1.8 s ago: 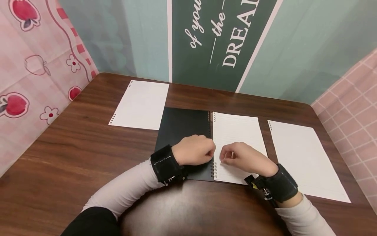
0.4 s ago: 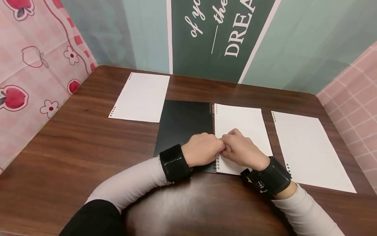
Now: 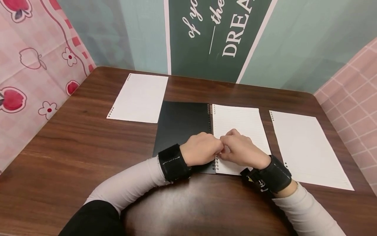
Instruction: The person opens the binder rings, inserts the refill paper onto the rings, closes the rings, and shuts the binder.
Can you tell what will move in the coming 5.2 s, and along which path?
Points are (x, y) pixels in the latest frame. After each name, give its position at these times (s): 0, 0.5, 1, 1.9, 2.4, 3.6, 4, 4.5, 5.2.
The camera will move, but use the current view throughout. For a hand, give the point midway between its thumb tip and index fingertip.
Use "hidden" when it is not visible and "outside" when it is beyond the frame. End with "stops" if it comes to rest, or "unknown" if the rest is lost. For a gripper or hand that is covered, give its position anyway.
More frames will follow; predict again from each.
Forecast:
left hand: (217, 154) (214, 154) (213, 155) (213, 168) (214, 169) (212, 167) stops
right hand: (227, 155) (227, 158) (226, 157) (226, 172) (223, 173) (229, 158) (223, 158) stops

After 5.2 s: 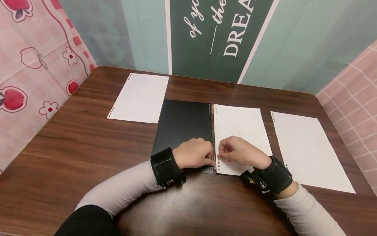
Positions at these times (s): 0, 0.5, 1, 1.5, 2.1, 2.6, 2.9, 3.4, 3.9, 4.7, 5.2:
left hand: (214, 166) (213, 166) (214, 160) (218, 156) (231, 151) (244, 151) (255, 151) (264, 150) (274, 161) unknown
right hand: (225, 159) (225, 159) (227, 157) (231, 151) (243, 143) (260, 132) (274, 126) (293, 123) (315, 124) unknown

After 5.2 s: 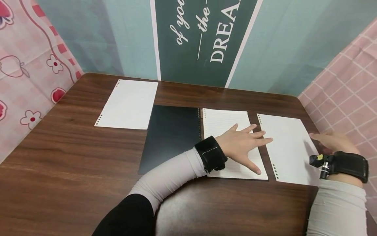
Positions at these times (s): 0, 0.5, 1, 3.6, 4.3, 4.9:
white punched refill sheet: (292, 149) (292, 149) (293, 148) (297, 129) (295, 118) (296, 115)

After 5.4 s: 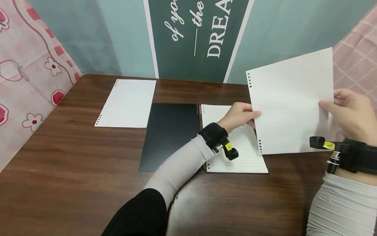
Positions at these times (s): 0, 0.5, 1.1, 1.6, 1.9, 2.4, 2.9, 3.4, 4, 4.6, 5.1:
white punched refill sheet: (292, 106) (290, 104) (283, 102) (269, 101) (258, 100) (250, 106) (242, 116) (240, 125) (237, 126) stops
left hand: (266, 115) (264, 113) (257, 110) (242, 109) (232, 105) (223, 108) (217, 119) (213, 131) (212, 131) stops
right hand: (327, 99) (327, 100) (320, 100) (303, 104) (291, 107) (280, 111) (273, 118) (271, 127) (266, 126) (264, 123) (262, 124)

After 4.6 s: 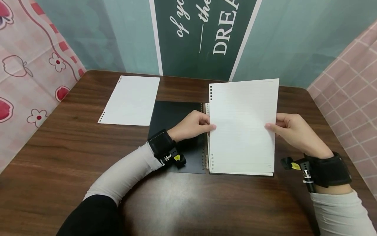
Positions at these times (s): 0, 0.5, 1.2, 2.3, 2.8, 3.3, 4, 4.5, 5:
white punched refill sheet: (243, 127) (241, 128) (239, 129) (237, 132) (235, 134) (235, 136) stops
left hand: (216, 131) (215, 132) (213, 131) (212, 134) (212, 134) (212, 133) (213, 120) (213, 123) (213, 105)
right hand: (272, 124) (269, 125) (266, 129) (266, 118) (254, 126) (247, 135) (247, 137) stops

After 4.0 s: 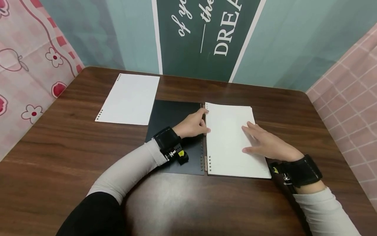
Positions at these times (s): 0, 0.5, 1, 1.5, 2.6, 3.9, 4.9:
left hand: (213, 120) (213, 124) (213, 106) (214, 108) (214, 111) (221, 132) (217, 170)

